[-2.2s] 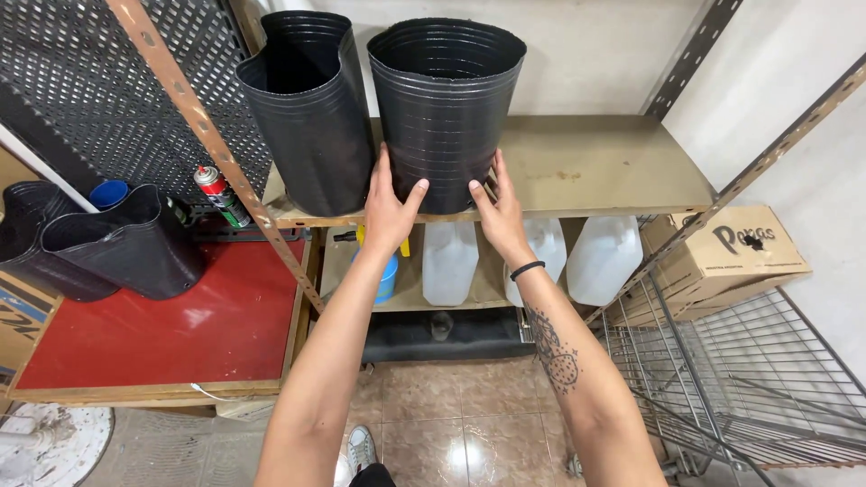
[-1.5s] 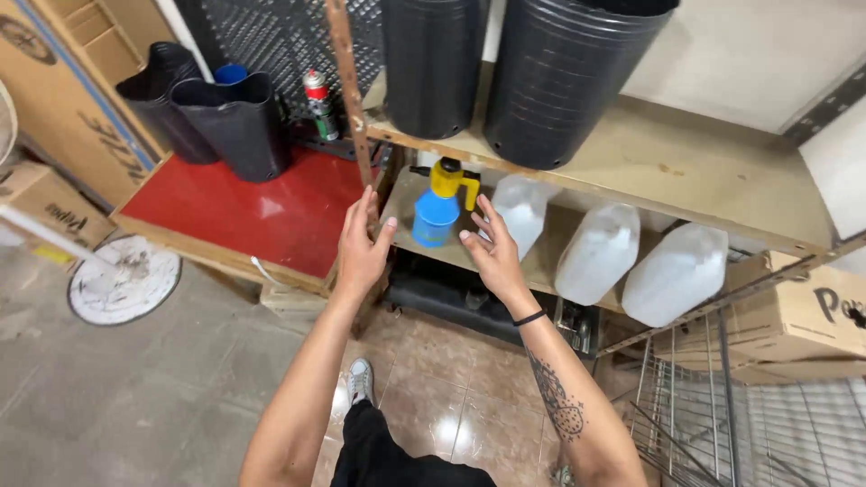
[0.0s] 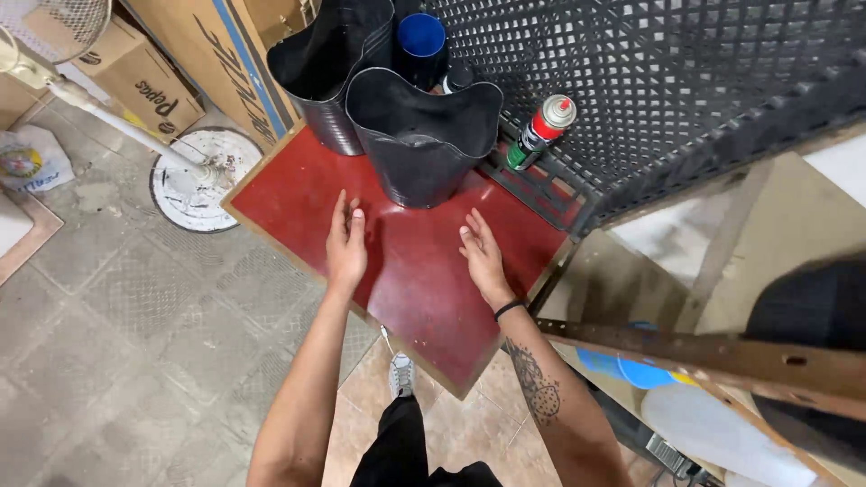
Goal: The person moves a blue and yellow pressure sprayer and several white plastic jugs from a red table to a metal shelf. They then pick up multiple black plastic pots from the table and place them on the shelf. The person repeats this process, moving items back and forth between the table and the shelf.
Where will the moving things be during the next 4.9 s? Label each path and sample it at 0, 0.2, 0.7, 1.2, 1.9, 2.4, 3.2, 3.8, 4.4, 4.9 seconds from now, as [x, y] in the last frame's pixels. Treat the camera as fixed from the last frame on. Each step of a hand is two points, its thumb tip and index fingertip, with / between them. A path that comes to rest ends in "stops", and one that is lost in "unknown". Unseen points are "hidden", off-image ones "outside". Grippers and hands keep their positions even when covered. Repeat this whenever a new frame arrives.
wide dented black plastic pot: [422, 138] [422, 138] [425, 144] [418, 167] [547, 452] outside outside outside outside outside
left hand: [357, 212]/[341, 190] [358, 183]/[349, 163] [366, 173]/[362, 152] [368, 225]/[352, 182] outside/[394, 461] outside outside outside outside outside
right hand: [462, 228]/[474, 208] [468, 198]/[476, 186] [477, 183]/[479, 174] [480, 213]/[488, 191] outside/[654, 438] outside outside outside outside outside

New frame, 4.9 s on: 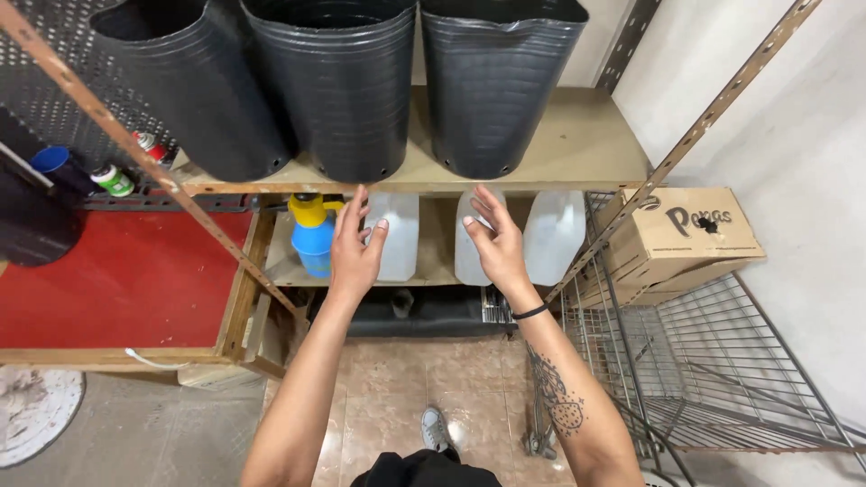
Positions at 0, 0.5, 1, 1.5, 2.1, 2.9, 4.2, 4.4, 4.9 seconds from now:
narrow bent black plastic pot: [30, 216] [30, 216] [30, 216] [30, 216] [30, 216] [30, 206] [2, 235] [47, 262] [241, 262]
left hand: [382, 223]/[361, 188] [234, 315]/[204, 284] [74, 404]/[41, 386] outside outside outside outside [49, 333]/[12, 308] [210, 347]/[182, 300]
right hand: [466, 222]/[479, 186] [347, 281]/[349, 250] [215, 317]/[208, 295] [125, 277]/[122, 260] [87, 237]/[90, 222] [74, 207]/[88, 205] [67, 270]/[94, 221] [111, 300]/[147, 246] [316, 326]/[341, 266]

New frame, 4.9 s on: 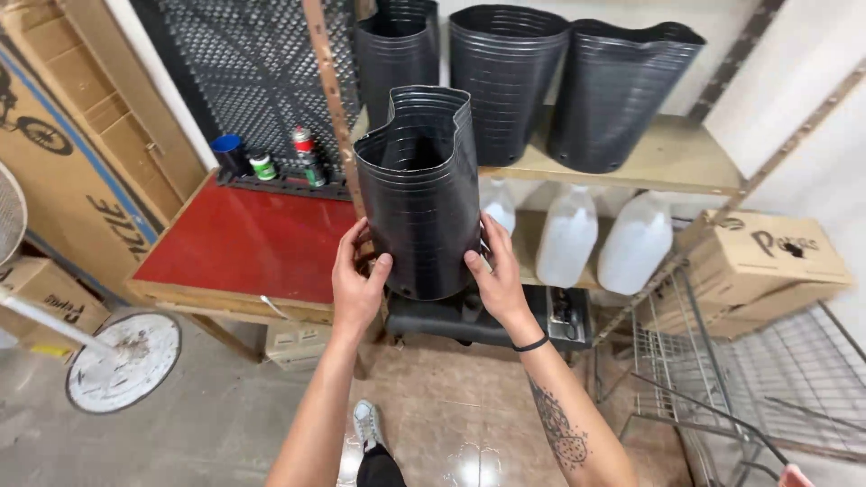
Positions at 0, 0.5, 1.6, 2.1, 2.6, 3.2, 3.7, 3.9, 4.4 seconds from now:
narrow bent black plastic pot: [419, 193] [622, 176] [728, 112] [721, 103] [712, 125] stops
left hand: [389, 254]/[366, 221] [568, 240]/[545, 189] [685, 163]/[661, 124] [683, 152]/[657, 117] [585, 216]/[573, 182] [445, 414]/[434, 373] outside/[369, 446] outside/[345, 465] outside
right hand: [467, 251]/[484, 212] [641, 259]/[667, 225] [720, 177]/[757, 158] [721, 165]/[745, 151] [726, 228]/[734, 210] [698, 411]/[685, 375] outside/[677, 462] outside outside

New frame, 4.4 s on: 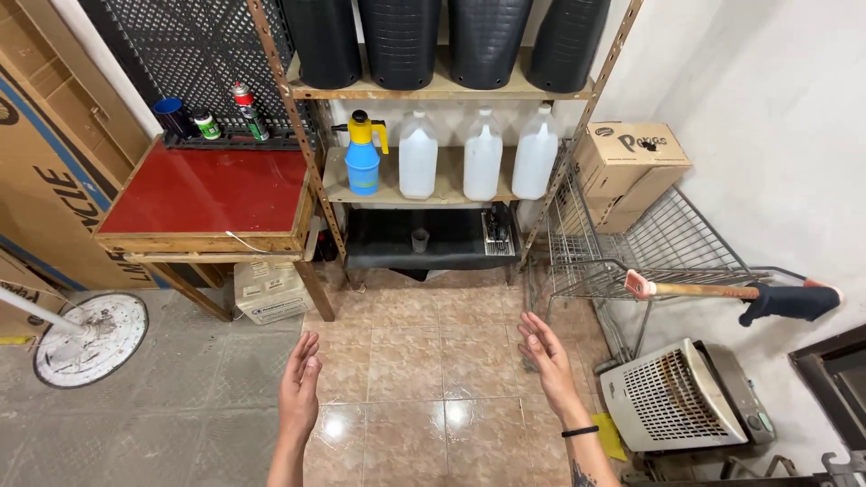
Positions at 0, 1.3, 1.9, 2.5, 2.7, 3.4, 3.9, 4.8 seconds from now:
narrow black plastic pot: [325, 42] [325, 42] [325, 42] [325, 42] [325, 42] [325, 42] [325, 42] [327, 16]
left hand: [315, 359]/[307, 333] [277, 401]/[306, 353] [339, 370]/[322, 340] [306, 340]/[300, 310] [292, 323]/[288, 294] [283, 250]/[277, 224] [311, 145]/[298, 127] [319, 47]/[291, 31]
right hand: [528, 338]/[527, 313] [629, 350]/[588, 323] [555, 359]/[559, 328] [511, 332]/[512, 305] [481, 313]/[485, 285] [431, 232]/[429, 212] [416, 148]/[411, 133] [350, 55]/[363, 38]

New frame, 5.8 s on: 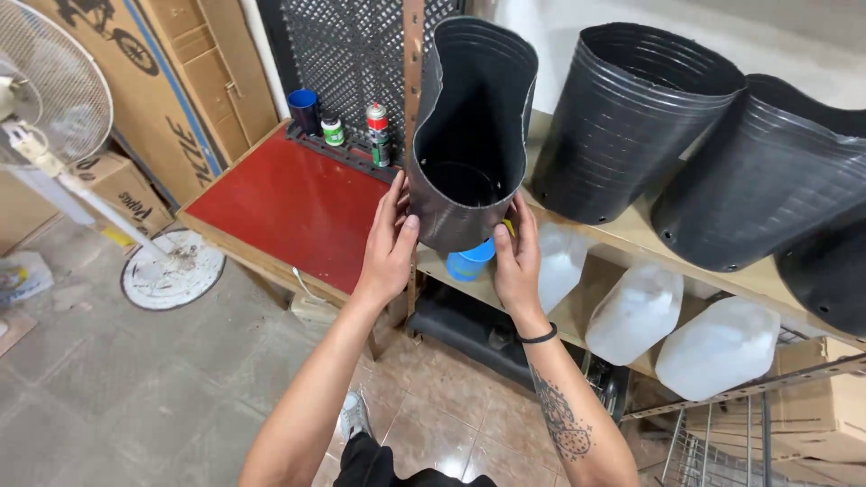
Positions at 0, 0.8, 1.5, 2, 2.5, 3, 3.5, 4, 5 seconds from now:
narrow black plastic pot: [470, 142] [355, 250] [313, 195] [281, 149] [268, 127] stops
left hand: [412, 218]/[400, 173] [328, 295]/[318, 271] [290, 229]/[284, 215] [257, 181]/[251, 170] [245, 160]/[239, 150] [235, 165]/[229, 155] [226, 207]/[220, 192] [243, 275]/[238, 250] [505, 223]/[512, 189]
right hand: [502, 227]/[518, 192] [387, 281]/[394, 261] [338, 207]/[346, 203] [305, 168]/[314, 163] [288, 145]/[299, 141] [292, 150]/[304, 147] [311, 181]/[317, 166] [368, 239]/[370, 216] [640, 307]/[656, 280]

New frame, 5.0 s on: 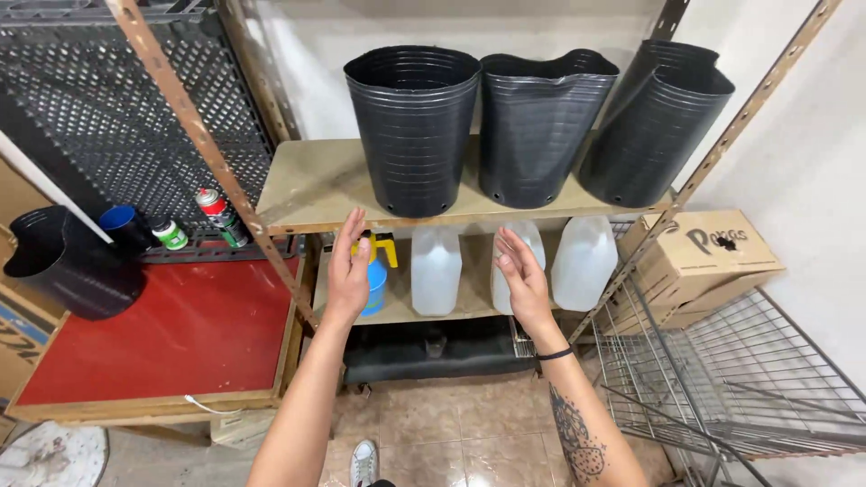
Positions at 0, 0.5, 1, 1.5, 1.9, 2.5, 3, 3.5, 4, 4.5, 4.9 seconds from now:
round black plastic pot: [413, 131] [413, 131] [416, 125] [374, 171] [272, 282] [228, 328] [186, 292] [156, 262] [147, 254] stops
left hand: [363, 241]/[356, 209] [371, 173]/[355, 145] [372, 162]/[358, 141] [324, 241]/[305, 210] [236, 358]/[223, 333] [194, 385]/[186, 369] [162, 342]/[157, 330] [128, 303]/[127, 294] [117, 295]/[118, 286] [102, 331]/[108, 319] [105, 390]/[106, 366]
right hand: [502, 256]/[504, 229] [479, 192]/[486, 166] [458, 174]/[470, 152] [432, 229]/[439, 199] [352, 296]/[348, 270] [284, 324]/[285, 315] [229, 291]/[241, 288] [203, 273]/[223, 269] [187, 268]/[205, 259] [199, 282]/[208, 271] [225, 304]/[221, 291]

